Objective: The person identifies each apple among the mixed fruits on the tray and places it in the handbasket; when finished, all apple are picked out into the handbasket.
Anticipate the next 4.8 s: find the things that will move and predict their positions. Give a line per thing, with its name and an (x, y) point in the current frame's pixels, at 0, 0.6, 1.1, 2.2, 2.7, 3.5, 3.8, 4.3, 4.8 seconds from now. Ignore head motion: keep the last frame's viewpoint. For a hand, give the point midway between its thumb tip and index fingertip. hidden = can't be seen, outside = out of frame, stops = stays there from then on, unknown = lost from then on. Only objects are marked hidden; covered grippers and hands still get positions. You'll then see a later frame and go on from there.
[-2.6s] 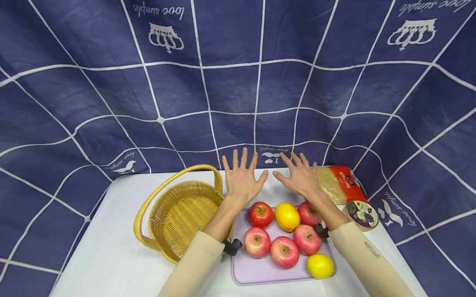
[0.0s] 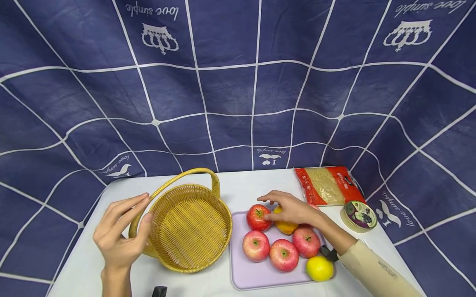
left hand: (140, 208) (137, 215) stops
right hand: (258, 212) (256, 216) (254, 219) (252, 222) (253, 223) (252, 222) (250, 221) (248, 218) (245, 217)

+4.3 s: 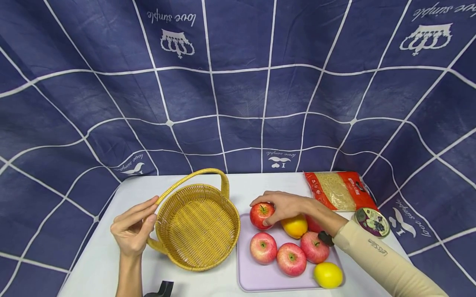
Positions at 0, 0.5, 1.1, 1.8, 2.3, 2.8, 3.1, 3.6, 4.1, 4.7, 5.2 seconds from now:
deep red apple: (262, 215) (259, 215) (254, 215) (244, 216) (238, 217) (233, 217) (228, 220) (221, 221) (215, 221) (209, 220) (203, 221)
right hand: (255, 219) (253, 218) (247, 218) (235, 219) (229, 219) (224, 220) (219, 223) (213, 223) (206, 223) (198, 222) (192, 224)

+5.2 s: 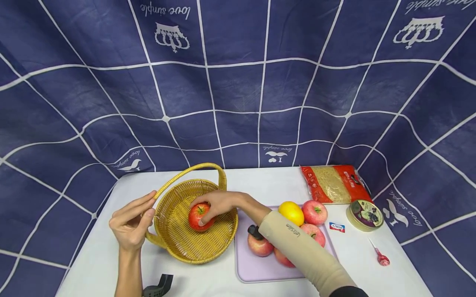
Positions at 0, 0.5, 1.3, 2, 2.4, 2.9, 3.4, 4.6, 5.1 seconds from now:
deep red apple: (201, 216) (197, 215) (190, 215) (181, 212) (179, 211) stops
right hand: (190, 219) (186, 218) (177, 219) (168, 214) (167, 212) (168, 209) (167, 209) (175, 203) (178, 206)

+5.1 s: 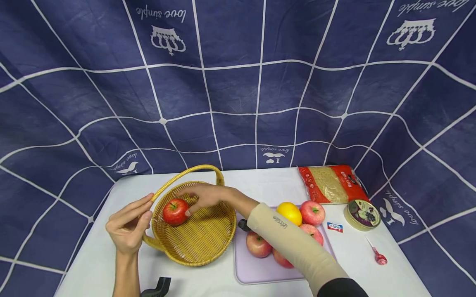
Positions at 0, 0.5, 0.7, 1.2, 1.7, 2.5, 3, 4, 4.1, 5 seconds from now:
right hand: (176, 208) (182, 216) (185, 217) (190, 223) (202, 221) (230, 219) (240, 230) (251, 249) stops

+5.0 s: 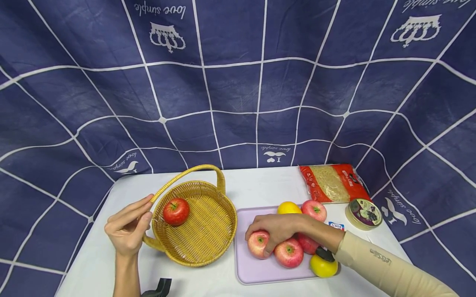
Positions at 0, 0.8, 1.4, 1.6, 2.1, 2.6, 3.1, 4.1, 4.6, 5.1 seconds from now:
pink-yellow apple: (260, 244) (260, 244) (260, 245) (260, 244) (258, 243) (256, 242) (252, 241) (244, 241) (238, 239) (234, 238)
right hand: (254, 253) (253, 253) (253, 252) (253, 252) (251, 250) (248, 250) (244, 250) (236, 250) (229, 245) (223, 245)

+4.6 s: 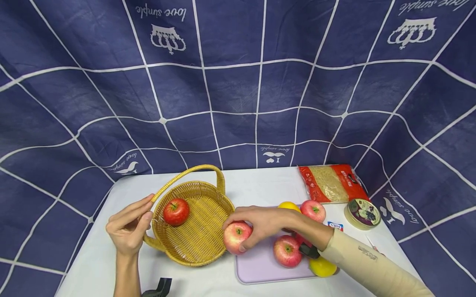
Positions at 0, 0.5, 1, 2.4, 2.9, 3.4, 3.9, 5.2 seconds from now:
pink-yellow apple: (238, 238) (233, 237) (224, 234) (209, 221) (204, 219) (203, 218) (202, 216) (201, 213)
right hand: (229, 245) (223, 244) (215, 241) (199, 225) (194, 223) (194, 221) (192, 220) (189, 217)

